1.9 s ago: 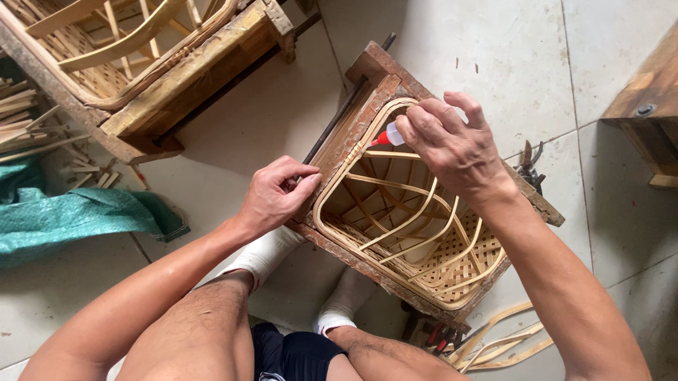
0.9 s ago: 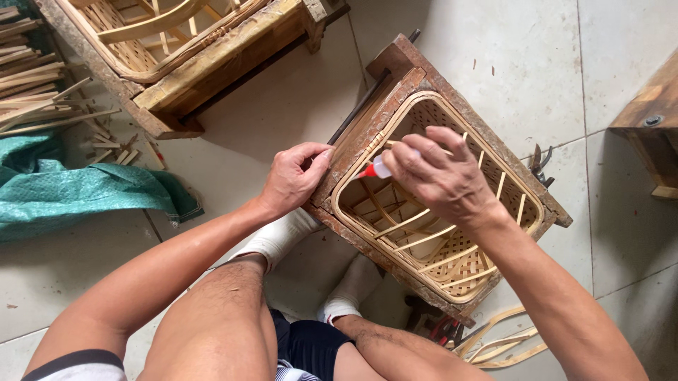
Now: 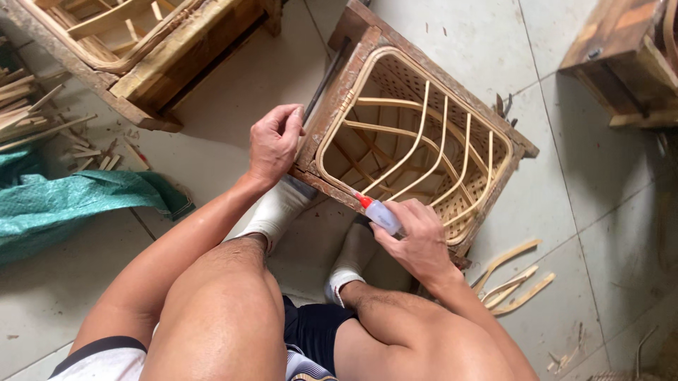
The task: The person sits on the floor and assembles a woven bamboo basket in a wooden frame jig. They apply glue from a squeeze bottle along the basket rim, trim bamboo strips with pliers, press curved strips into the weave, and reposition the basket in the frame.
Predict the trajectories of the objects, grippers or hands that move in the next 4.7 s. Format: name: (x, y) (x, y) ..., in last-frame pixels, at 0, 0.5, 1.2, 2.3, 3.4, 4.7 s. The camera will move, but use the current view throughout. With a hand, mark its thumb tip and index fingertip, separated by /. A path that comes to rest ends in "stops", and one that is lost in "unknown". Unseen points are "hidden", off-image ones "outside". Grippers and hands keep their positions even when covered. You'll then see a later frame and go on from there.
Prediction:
glue squeeze bottle with red nozzle: (381, 215) (374, 213) (397, 232) (429, 257) (482, 230) hidden
wooden frame jig with woven bamboo basket: (415, 143) (414, 141) (412, 143) (401, 150) (398, 153) (492, 98)
left hand: (298, 112)/(303, 108) (300, 113)/(303, 104) (330, 208)/(336, 178) (320, 212)/(335, 186) (284, 46)/(278, 53) outside
right hand: (377, 227)/(386, 204) (375, 223)/(380, 202) (399, 247)/(408, 225) (438, 270)/(447, 255) (481, 212)/(495, 216) (623, 224)/(576, 199)

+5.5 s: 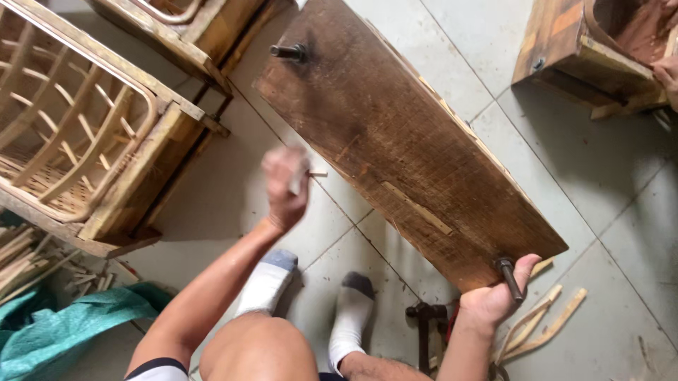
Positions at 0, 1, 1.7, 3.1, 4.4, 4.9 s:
wooden frame jig with woven bamboo basket: (408, 148) (366, 169) (383, 164) (366, 167) (371, 172) (373, 172)
left hand: (307, 155)/(308, 139) (336, 166)/(265, 134) (354, 155)/(287, 102) (297, 215)/(277, 161) (300, 231)/(277, 183) (305, 228)/(280, 182)
right hand: (538, 261)/(527, 239) (373, 295)/(384, 282) (342, 287)/(355, 291) (409, 281)/(423, 264) (404, 298)/(415, 286) (449, 246)/(461, 222)

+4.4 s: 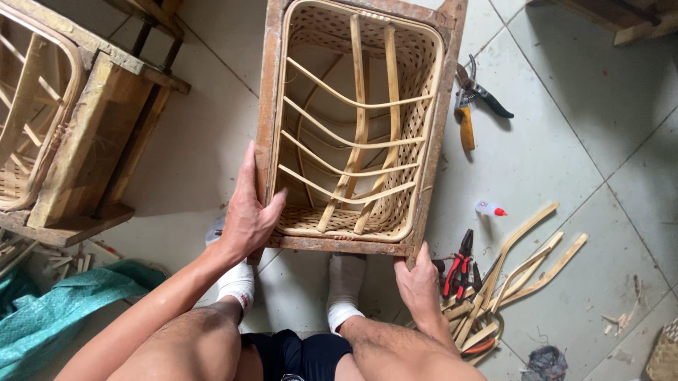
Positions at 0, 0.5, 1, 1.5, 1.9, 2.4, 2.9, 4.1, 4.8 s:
wooden frame jig with woven bamboo basket: (357, 122) (359, 122) (356, 133) (369, 127) (404, 54) (361, 103) (370, 100) stops
long curved bamboo strip: hidden hidden hidden hidden hidden (384, 100) (384, 100) (414, 95) (410, 112)
left hand: (282, 194)/(248, 141) (286, 191)/(252, 140) outside/(263, 10) outside (250, 122)/(252, 84) (284, 215)/(275, 193) (265, 243)/(257, 244) (356, 223)/(369, 197) (349, 238)/(357, 212)
right hand: (398, 255)/(410, 242) (445, 201)/(459, 174) outside/(417, 10) outside (553, 194)/(511, 164) (422, 228)/(405, 209) (431, 215)/(430, 201) (402, 115)/(371, 131) (407, 137)/(380, 154)

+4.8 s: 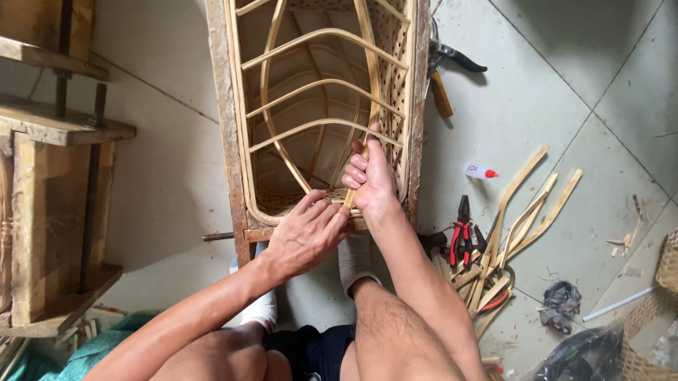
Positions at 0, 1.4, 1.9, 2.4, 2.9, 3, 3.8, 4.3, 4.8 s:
long curved bamboo strip: (375, 90) (375, 83) (362, 52) (364, 28) (387, 79) (388, 82) (387, 81) (392, 89) (390, 103)
left hand: (343, 235)/(345, 209) (341, 232)/(340, 210) (346, 216)/(343, 194) (341, 193)/(344, 181) (358, 235)/(356, 211) (357, 237)/(356, 210) (356, 240)/(356, 212) (359, 250)/(352, 198) (328, 253)/(324, 209)
right hand: (378, 118)/(355, 142) (364, 126)/(351, 131) (360, 111)/(349, 107) (356, 91)/(347, 92) (369, 136)/(362, 135) (372, 142)/(366, 141) (378, 134)/(353, 143) (391, 147)/(365, 147) (387, 158)/(366, 160)

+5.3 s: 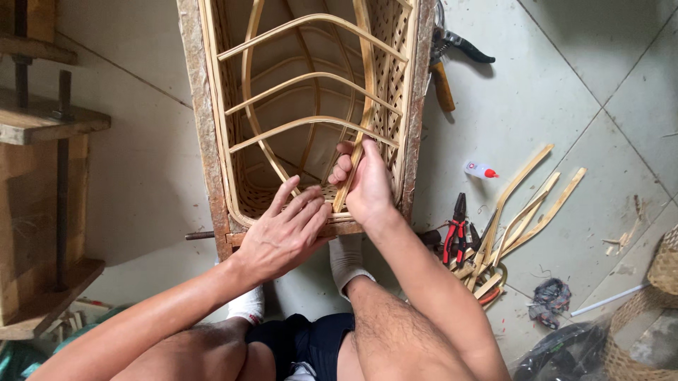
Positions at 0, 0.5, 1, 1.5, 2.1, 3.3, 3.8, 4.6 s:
long curved bamboo strip: (370, 90) (371, 84) (369, 74) (365, 73) (364, 68) (369, 68) (366, 63) (355, 61)
left hand: (323, 240)/(327, 204) (324, 240)/(324, 203) (331, 233)/(324, 197) (322, 229)/(324, 203) (324, 228)/(325, 200) (332, 229)/(334, 194) (332, 218)/(333, 199) (338, 217)/(336, 197)
right hand: (367, 137)/(342, 148) (369, 130)/(352, 145) (365, 118)/(349, 132) (360, 113)/(343, 125) (360, 107)/(342, 119) (337, 154)/(336, 154) (345, 106)/(328, 121) (332, 92)/(318, 95)

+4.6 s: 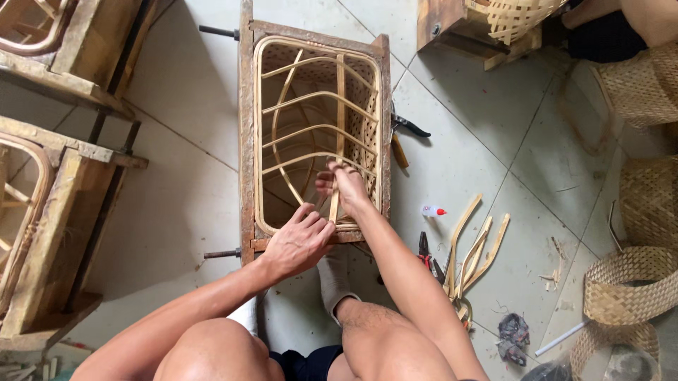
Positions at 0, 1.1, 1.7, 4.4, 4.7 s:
long curved bamboo strip: (341, 132) (337, 133) (341, 132) (350, 156) (348, 147)
right hand: (328, 148)/(317, 152) (332, 133)/(313, 152) (324, 157)/(322, 173) (344, 188)/(334, 202) (332, 193)/(333, 207)

